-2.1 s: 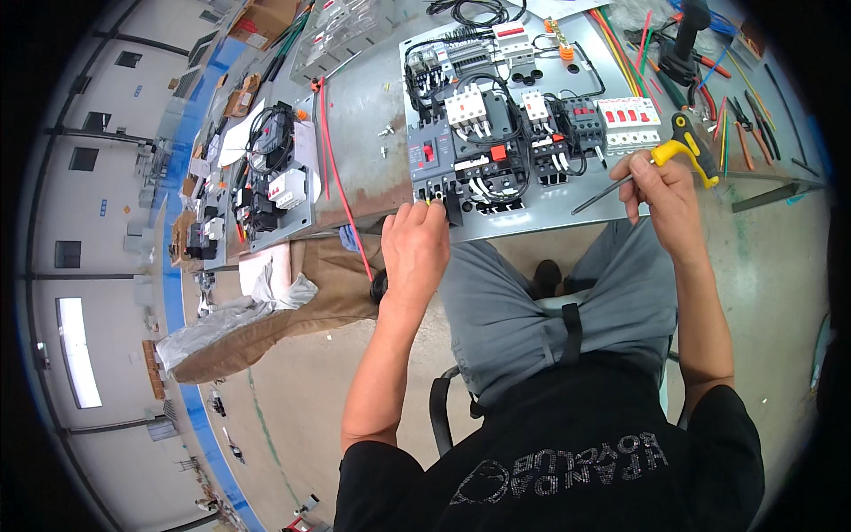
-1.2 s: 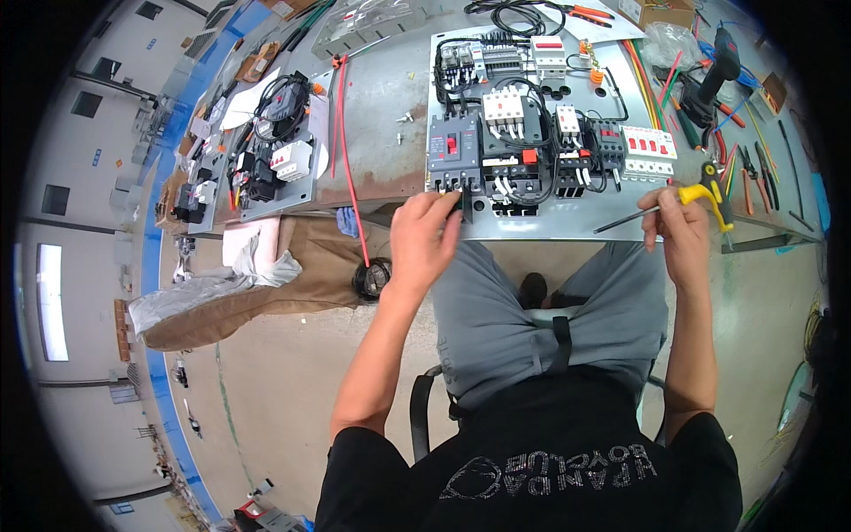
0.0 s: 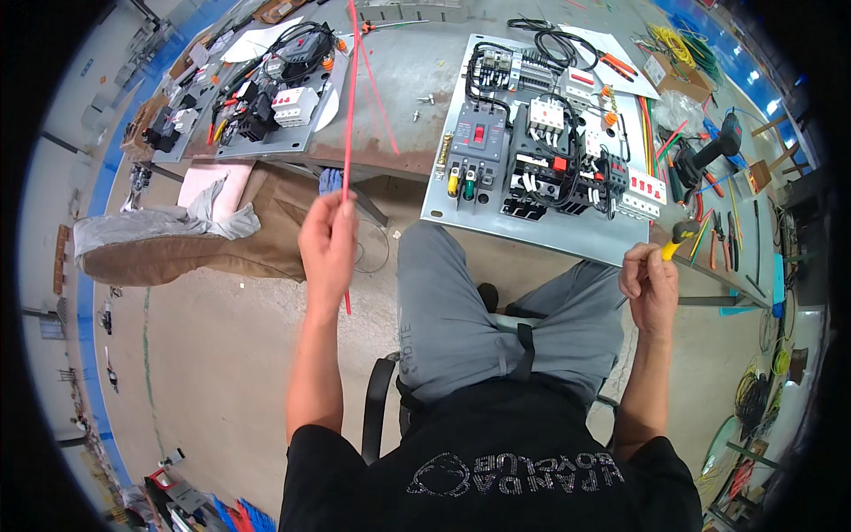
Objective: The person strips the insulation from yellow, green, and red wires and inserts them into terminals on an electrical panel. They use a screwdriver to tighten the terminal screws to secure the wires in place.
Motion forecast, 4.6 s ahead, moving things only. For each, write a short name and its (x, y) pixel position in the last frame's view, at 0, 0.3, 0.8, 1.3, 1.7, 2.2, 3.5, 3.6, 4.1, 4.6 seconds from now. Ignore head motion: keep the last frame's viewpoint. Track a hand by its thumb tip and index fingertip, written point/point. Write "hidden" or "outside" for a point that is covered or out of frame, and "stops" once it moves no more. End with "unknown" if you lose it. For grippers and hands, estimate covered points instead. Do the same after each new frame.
yellow and black T-handle hex driver: (673, 246) (648, 203) (703, 260) (635, 431) (636, 486) (600, 491) (671, 404) (663, 398) (666, 429) (693, 394)
red double wire with lug: (351, 113) (442, 136) (604, 258) (586, 386) (607, 450) (602, 453) (602, 429) (600, 430) (599, 442) (591, 417)
left hand: (349, 205)/(354, 197) (386, 319)/(386, 304) (414, 356)/(414, 337) (579, 473)/(616, 422) (586, 480)/(610, 457) (575, 464)/(583, 472) (578, 438)/(601, 444) (576, 439)/(602, 447) (578, 442)/(611, 445) (577, 427)/(611, 428)
right hand: (656, 250)/(628, 255) (628, 215)/(597, 184) (648, 266)/(625, 264) (561, 437)/(582, 407) (630, 466)/(660, 479) (620, 460)/(649, 475) (640, 419)/(578, 407) (629, 413)/(574, 400) (634, 437)/(587, 417) (676, 390)/(587, 392)

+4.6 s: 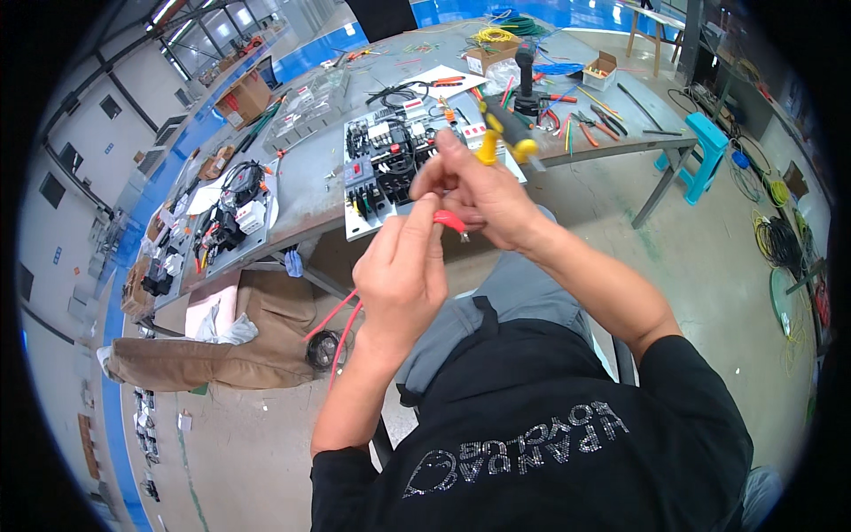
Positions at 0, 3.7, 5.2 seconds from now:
yellow and black T-handle hex driver: (491, 144) hidden (378, 174)
red double wire with lug: (447, 219) (364, 148) (364, 154)
left hand: (433, 224)/(433, 193) (371, 188)/(372, 187) (345, 178)/(352, 170)

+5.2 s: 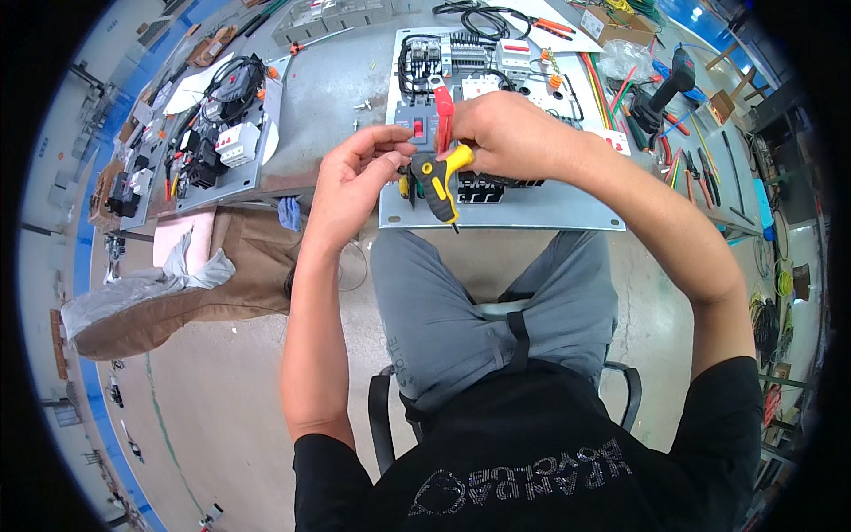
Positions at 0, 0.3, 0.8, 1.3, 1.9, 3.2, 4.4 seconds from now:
yellow and black T-handle hex driver: (456, 161) (452, 174) (592, 146) (600, 177) (575, 215) (597, 219) (583, 251)
red double wire with lug: (443, 120) (437, 119) (429, 181) (431, 188) (435, 189) hidden (435, 184)
left hand: (404, 154)/(415, 138) (440, 118)/(441, 122) (434, 185)/(422, 184) (433, 188)/(424, 189) (434, 185)/(432, 177) (435, 197)/(433, 179) (440, 188)/(428, 186)
right hand: (454, 164)/(460, 145) (461, 167)/(459, 158) (560, 145)/(551, 123) (572, 169)/(566, 164) (547, 205)/(545, 201) (570, 206)/(561, 210) (561, 237)/(533, 251)

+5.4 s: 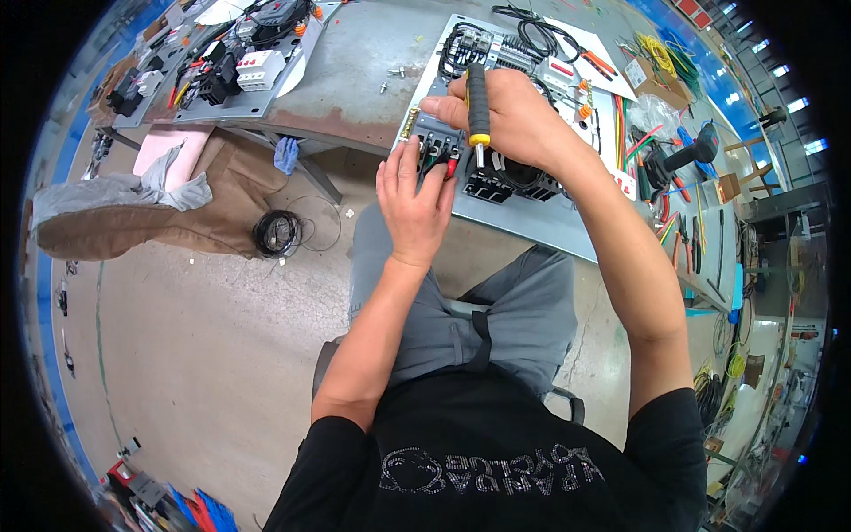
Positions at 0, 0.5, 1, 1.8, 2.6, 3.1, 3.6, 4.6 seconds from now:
yellow and black T-handle hex driver: (476, 106) (492, 110) (571, 172) (500, 147) (498, 90) (490, 100) (483, 97) (495, 120)
red double wire with lug: (451, 166) (445, 163) (434, 170) hidden (431, 152) (445, 130) (449, 134) (427, 144)
left hand: (451, 180)/(440, 167) (450, 172)/(440, 170) (451, 174)/(444, 169) (450, 177)/(440, 170) (447, 123)/(452, 101) (442, 80)/(462, 70) (437, 4)/(509, 41) (446, 127)/(447, 96)
right hand: (426, 105)/(466, 124) (439, 107)/(464, 122) (526, 145)/(510, 167) (498, 156)/(499, 152) (487, 108)/(494, 107) (500, 96)/(481, 63) (495, 86)/(475, 60) (494, 113)/(482, 76)

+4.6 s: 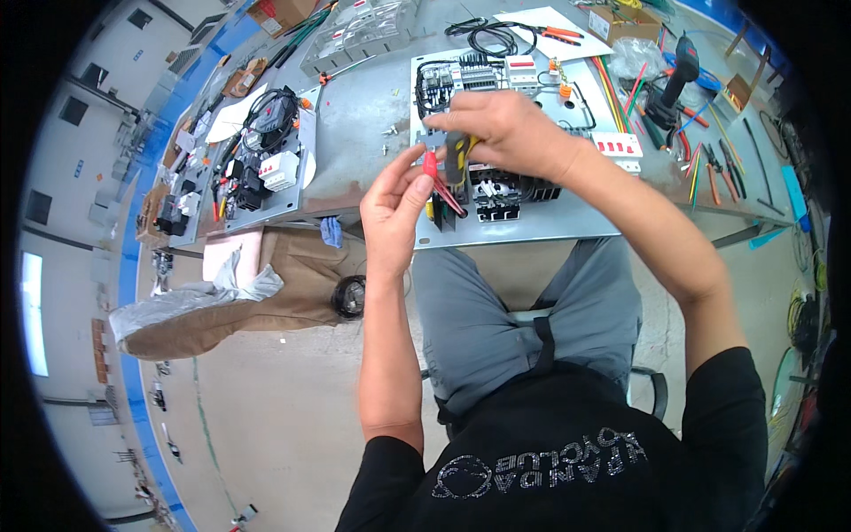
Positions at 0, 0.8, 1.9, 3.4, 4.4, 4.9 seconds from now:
yellow and black T-handle hex driver: (464, 149) (614, 118) (630, 123) (694, 146) (456, 78) (413, 117)
red double wire with lug: (440, 184) (455, 210) (454, 202) (459, 208) stops
small silver terminal screw: (384, 150) (384, 150) (384, 150) (390, 146) (450, 187) (450, 186)
left hand: (426, 175)/(421, 146) (456, 217)/(452, 202) (462, 212)/(456, 199) (393, 148)/(383, 141) (451, 194)/(451, 181) (452, 189)/(446, 179)
right hand: (462, 143)/(432, 120) (589, 95)/(574, 88) (596, 98)/(580, 95) (675, 144)/(666, 148) (431, 118)/(438, 109) (422, 146)/(441, 128)

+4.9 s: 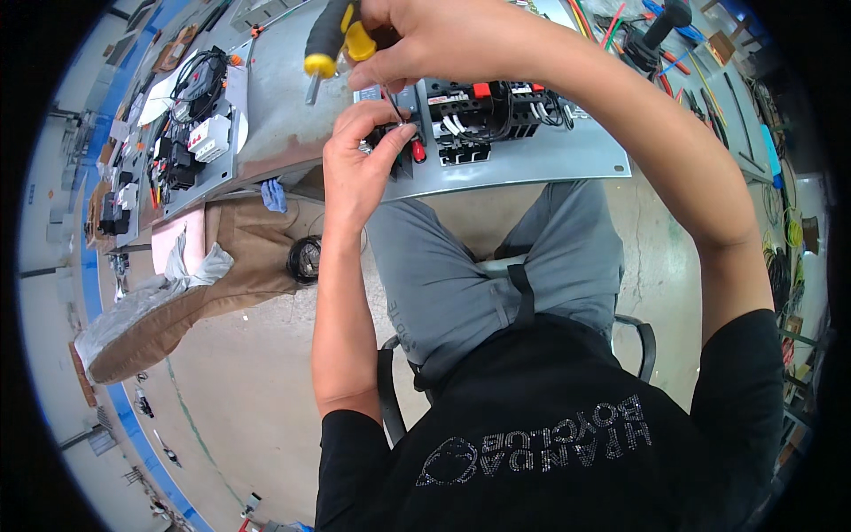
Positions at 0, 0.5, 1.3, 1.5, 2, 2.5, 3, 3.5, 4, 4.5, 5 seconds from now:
yellow and black T-handle hex driver: (356, 43) (387, 81) (401, 95) (390, 78) (385, 71) (368, 65) (384, 79) (397, 75) (391, 85) stops
left hand: (408, 131)/(399, 120) (415, 145)/(406, 123) (423, 145)/(387, 105) (426, 151)/(381, 108) (419, 151)/(383, 108) (405, 124)/(390, 108) (404, 122)/(399, 112) (423, 148)/(409, 109) (418, 148)/(412, 102) (422, 152)/(408, 110) (404, 101)/(398, 91)
right hand: (368, 77)/(394, 55) (396, 103)/(392, 86) (400, 111)/(395, 89) (387, 105)/(395, 81) (387, 95)/(406, 72) (374, 91)/(398, 75) (410, 80)/(361, 40) (384, 56)/(395, 35) (364, 68)/(382, 71) (346, 61)/(336, 33) (386, 62)/(404, 19)

